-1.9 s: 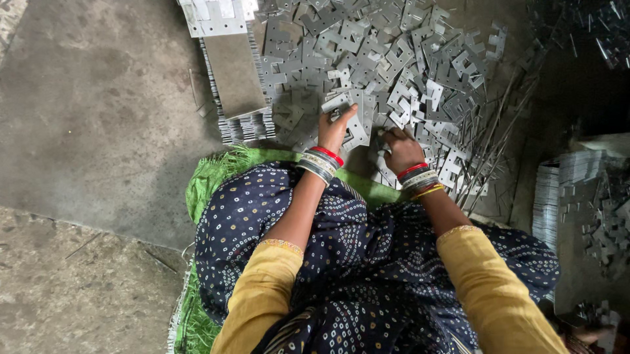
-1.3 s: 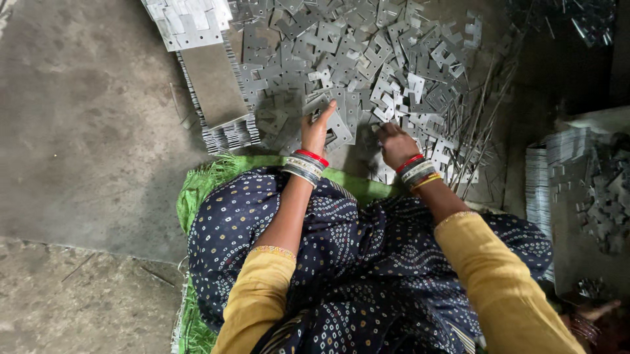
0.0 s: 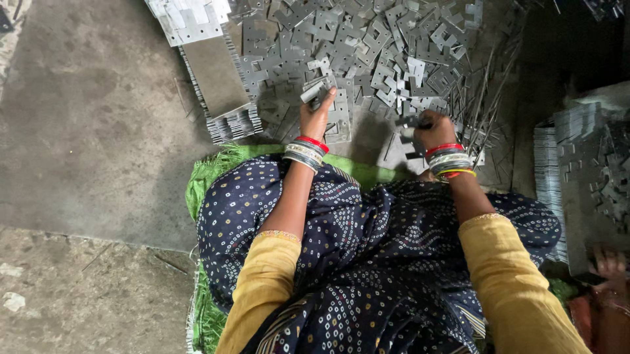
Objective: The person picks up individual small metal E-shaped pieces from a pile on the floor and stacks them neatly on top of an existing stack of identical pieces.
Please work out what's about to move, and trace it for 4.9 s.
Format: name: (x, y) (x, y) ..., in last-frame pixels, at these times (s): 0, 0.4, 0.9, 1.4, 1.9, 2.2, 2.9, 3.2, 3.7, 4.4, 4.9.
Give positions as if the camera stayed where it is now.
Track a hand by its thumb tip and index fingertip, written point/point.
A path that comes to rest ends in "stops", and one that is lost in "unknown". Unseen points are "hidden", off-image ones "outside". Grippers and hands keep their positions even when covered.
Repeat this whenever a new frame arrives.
bunch of E-shaped metal plates: (328, 105) (333, 111) (335, 110) (361, 135) (360, 135) (368, 131) (348, 71) (207, 24) outside (193, 1) outside
left hand: (333, 90)/(329, 84) (331, 87)/(334, 88) (343, 103)/(338, 92) (346, 137)/(355, 116) (346, 93)/(346, 97) (374, 125)/(370, 117) (340, 88)/(337, 68) (220, 41)/(218, 25) (198, 9)/outside (207, 37)/outside (205, 37)/outside
right hand: (411, 130)/(414, 123) (364, 99)/(366, 93) (381, 131)/(382, 124) (358, 150)/(371, 120) (364, 145)/(385, 117) (364, 148)/(388, 116) (360, 147)/(381, 121) (361, 146)/(381, 120) (356, 142)/(373, 117) (249, 35)/outside (203, 15)/outside

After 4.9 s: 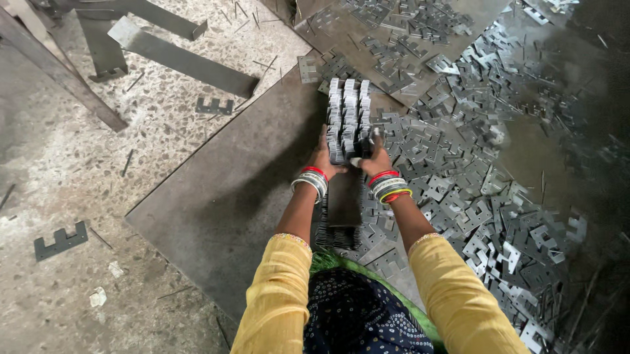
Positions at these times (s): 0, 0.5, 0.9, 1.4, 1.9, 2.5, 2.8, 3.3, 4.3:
left hand: (348, 171)/(321, 124) (347, 174)/(321, 130) (349, 170)/(321, 132) (380, 163)/(345, 137) (484, 261)/(462, 220) (589, 312)/(569, 274) (516, 287)/(507, 271) (473, 286)/(471, 281) (463, 262)/(463, 263)
right hand: (354, 159)/(372, 136) (354, 169)/(371, 137) (360, 176)/(385, 143) outside outside outside outside (551, 338)/(560, 342) (562, 275)/(565, 252)

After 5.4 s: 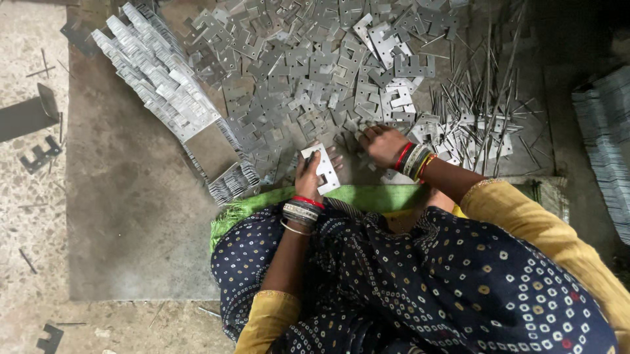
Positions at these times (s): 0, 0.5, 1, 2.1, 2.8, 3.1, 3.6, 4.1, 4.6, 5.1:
bunch of E-shaped metal plates: (321, 168) (325, 165) (331, 166) (335, 163) (339, 168) (336, 163) (330, 162) (332, 163) (336, 163) (337, 167)
left hand: (315, 152)/(317, 140) (309, 143)/(322, 133) (313, 144)/(329, 137) (324, 143)/(335, 139) (336, 153)/(338, 149) (336, 156)/(333, 150) (326, 145)/(328, 144) (328, 143)/(327, 141) (331, 143)/(333, 143) (323, 142)/(344, 152)
right hand: (374, 153)/(367, 137) (393, 144)/(372, 130) (390, 141)/(376, 126) (398, 141)/(394, 127) (401, 150)/(393, 135) (404, 162)/(390, 136) (408, 166)/(391, 141) (409, 155)/(404, 142) (392, 166)/(381, 151) (374, 148)/(353, 139)

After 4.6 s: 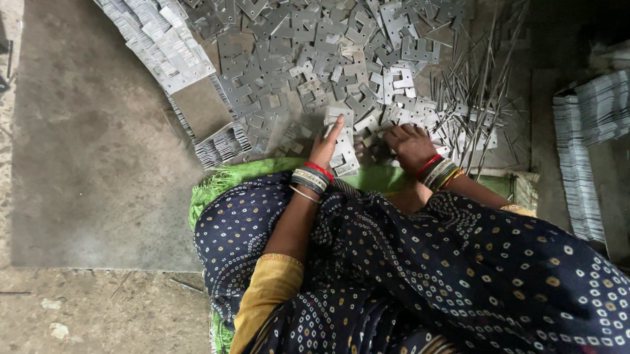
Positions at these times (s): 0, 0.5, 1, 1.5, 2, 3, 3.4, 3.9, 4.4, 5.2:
left hand: (340, 120)/(339, 121) (333, 117)/(353, 131) (331, 116)/(347, 126) (320, 114)/(347, 123) (322, 113)/(345, 125) (311, 112)/(342, 117) (311, 113)/(344, 121) (313, 113)/(346, 121) (325, 117)/(340, 119) (318, 110)/(342, 114)
right hand: (397, 151)/(388, 135) (386, 130)/(366, 117) (382, 139)/(387, 114) (380, 134)/(385, 116) (386, 135)/(390, 114) (409, 133)/(411, 108) (411, 129)/(415, 105) (399, 126)/(397, 117) (402, 121)/(424, 95) (410, 153)/(402, 136)

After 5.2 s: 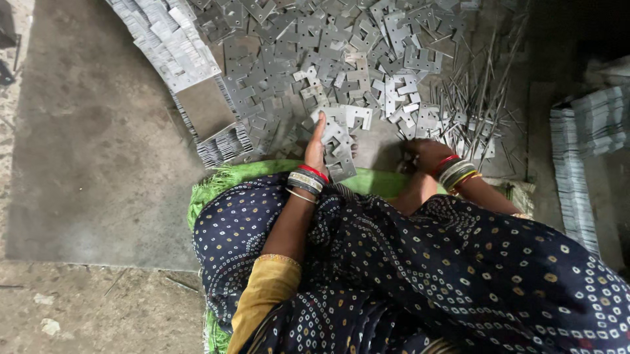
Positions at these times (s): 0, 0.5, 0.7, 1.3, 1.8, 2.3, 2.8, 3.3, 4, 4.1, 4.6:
bunch of E-shaped metal plates: (337, 143) (337, 143) (336, 143) (342, 149) (348, 143) (349, 143) (348, 140) (347, 142) (349, 141) (348, 141) (355, 141)
left hand: (320, 116)/(344, 120) (320, 118)/(339, 117) (319, 119)/(337, 117) (325, 117)/(338, 114) (344, 127)/(354, 128) (344, 128)/(356, 128) (342, 129)/(352, 128) (342, 131)/(348, 129) (343, 130)/(339, 130) (343, 130)/(337, 130) (348, 138)/(351, 128)
right hand: (410, 160)/(402, 143) (443, 126)/(447, 116) (438, 124)/(438, 104) (410, 135)/(390, 123) (423, 141)/(422, 124) (422, 138)/(414, 123) (426, 147)/(421, 125) (432, 129)/(428, 121) (397, 126)/(394, 122) (394, 125)/(391, 122) (377, 133)/(378, 128)

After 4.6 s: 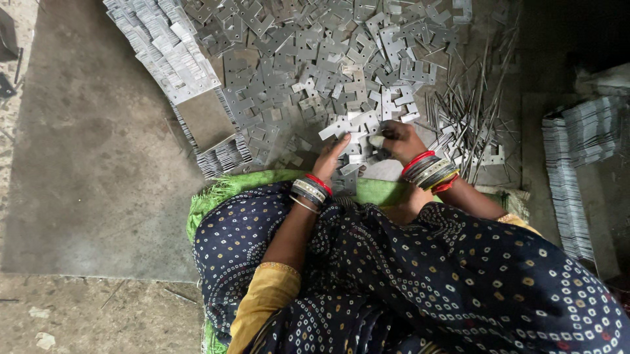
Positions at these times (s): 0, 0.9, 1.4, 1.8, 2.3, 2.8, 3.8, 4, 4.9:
bunch of E-shaped metal plates: (352, 148) (344, 150) (345, 151) (346, 149) (342, 147) stops
left hand: (346, 144)/(349, 135) (317, 128)/(325, 127) (317, 126)/(329, 125) (347, 146)/(341, 133) (341, 146)/(328, 136) (320, 124)/(338, 126) (331, 128)/(339, 125) (329, 126)/(345, 128) (335, 134)/(342, 131)
right hand: (374, 140)/(376, 135) (382, 141)/(380, 132) (385, 133)/(381, 117) (410, 109)/(416, 91) (416, 110)/(420, 96) (399, 132)/(404, 111) (401, 143)/(402, 134) (385, 144)/(380, 132) (407, 140)/(411, 122)

